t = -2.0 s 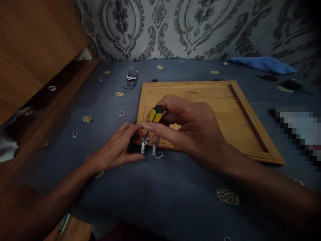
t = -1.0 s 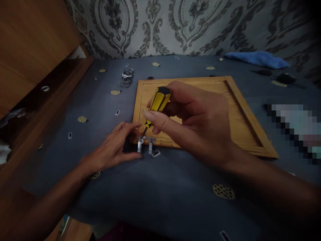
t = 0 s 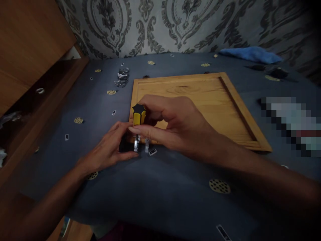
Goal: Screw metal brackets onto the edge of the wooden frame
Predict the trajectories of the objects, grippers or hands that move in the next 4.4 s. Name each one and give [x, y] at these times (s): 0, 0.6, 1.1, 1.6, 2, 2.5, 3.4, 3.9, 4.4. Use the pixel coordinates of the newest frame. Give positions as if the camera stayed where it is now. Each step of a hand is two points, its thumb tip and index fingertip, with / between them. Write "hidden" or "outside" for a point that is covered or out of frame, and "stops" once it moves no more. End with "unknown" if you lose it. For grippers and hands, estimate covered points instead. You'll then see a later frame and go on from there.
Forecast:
yellow and black screwdriver: [139, 118] [138, 121] [134, 124] [135, 123] [150, 100] [143, 110] [139, 114] [137, 118] [153, 93]
left hand: [140, 151]/[138, 128] [138, 151]/[135, 133] [139, 151]/[130, 140] [139, 150]/[130, 140] [139, 151]/[138, 128] [138, 152]/[139, 124] [139, 152]/[138, 132] [140, 151]/[137, 134] [138, 152]/[140, 127]
right hand: [129, 127]/[138, 129] [125, 130]/[142, 129] [127, 132]/[150, 136] [127, 131]/[151, 135] [135, 111]/[144, 115] [133, 114]/[157, 122] [130, 120]/[150, 125] [131, 125]/[145, 129] [136, 103]/[150, 110]

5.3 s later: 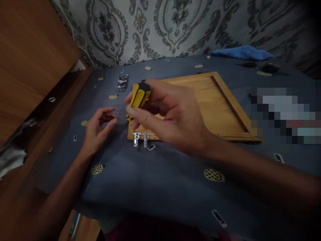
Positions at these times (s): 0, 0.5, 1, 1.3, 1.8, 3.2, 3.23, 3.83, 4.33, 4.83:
yellow and black screwdriver: [138, 99] outside [196, 130] [198, 123] [171, 112] [164, 116] stops
left hand: [118, 119]/[114, 112] [116, 89]/[111, 88] [121, 119]/[118, 115] [138, 154]/[131, 125] [138, 152]/[130, 124] [149, 148]/[146, 124] [149, 148]/[146, 124] [147, 146]/[136, 120] [111, 120]/[108, 114] [110, 108]/[107, 103]
right hand: [119, 112]/[131, 113] outside [186, 134]/[189, 129] [189, 126]/[196, 119] [167, 114]/[168, 112] [167, 123]/[165, 126] stops

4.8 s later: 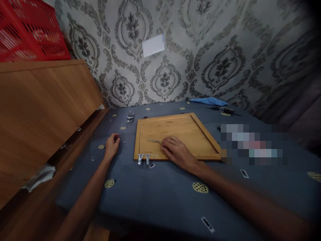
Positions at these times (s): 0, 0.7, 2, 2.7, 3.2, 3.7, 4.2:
yellow and black screwdriver: [160, 142] [161, 142] [165, 135] stops
left hand: [121, 135]/[119, 132] [125, 133]/[123, 128] [126, 127]/[125, 124] [121, 137]/[124, 136] [122, 138]/[125, 134] [123, 139]/[125, 137] [125, 140]/[124, 139]

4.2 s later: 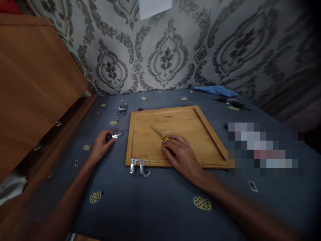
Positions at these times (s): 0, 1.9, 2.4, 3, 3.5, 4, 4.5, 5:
yellow and black screwdriver: [164, 137] [172, 134] stops
metal hook bracket: [116, 136] [147, 155] [154, 170] [153, 166] [150, 167] [150, 168] stops
right hand: [165, 147]/[161, 149] [151, 169]/[148, 166] [155, 180]/[158, 188] [150, 172]/[154, 180] [150, 172]/[152, 181] [154, 172]/[149, 175] [162, 171]/[155, 168] [160, 174]/[152, 169]

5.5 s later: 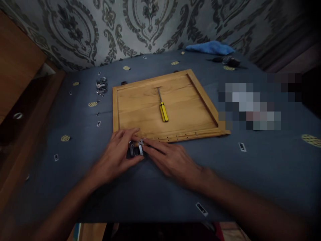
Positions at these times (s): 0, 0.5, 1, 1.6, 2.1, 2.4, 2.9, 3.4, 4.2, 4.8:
right hand: [151, 153]/[140, 147] [150, 149]/[139, 143] [152, 148]/[138, 143] [155, 152]/[140, 147] [156, 151]/[142, 147] [155, 152]/[142, 147] [156, 151]/[143, 147] [157, 152]/[146, 148] stops

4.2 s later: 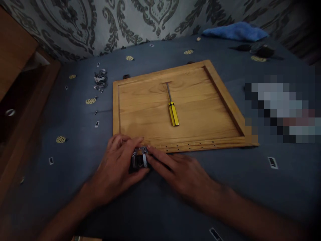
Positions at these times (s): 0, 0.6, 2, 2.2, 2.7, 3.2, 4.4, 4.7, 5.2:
left hand: [142, 163]/[144, 140] [142, 163]/[145, 139] [144, 165]/[146, 143] [147, 165]/[146, 149] [150, 167]/[143, 156] [151, 168]/[142, 155] [151, 168]/[141, 156] [151, 167]/[143, 154] [145, 164]/[144, 139]
right hand: [164, 161]/[146, 156] [165, 162]/[145, 155] [162, 156]/[150, 150] [149, 141]/[142, 143] [103, 117]/[104, 111] [98, 117]/[97, 110] unknown

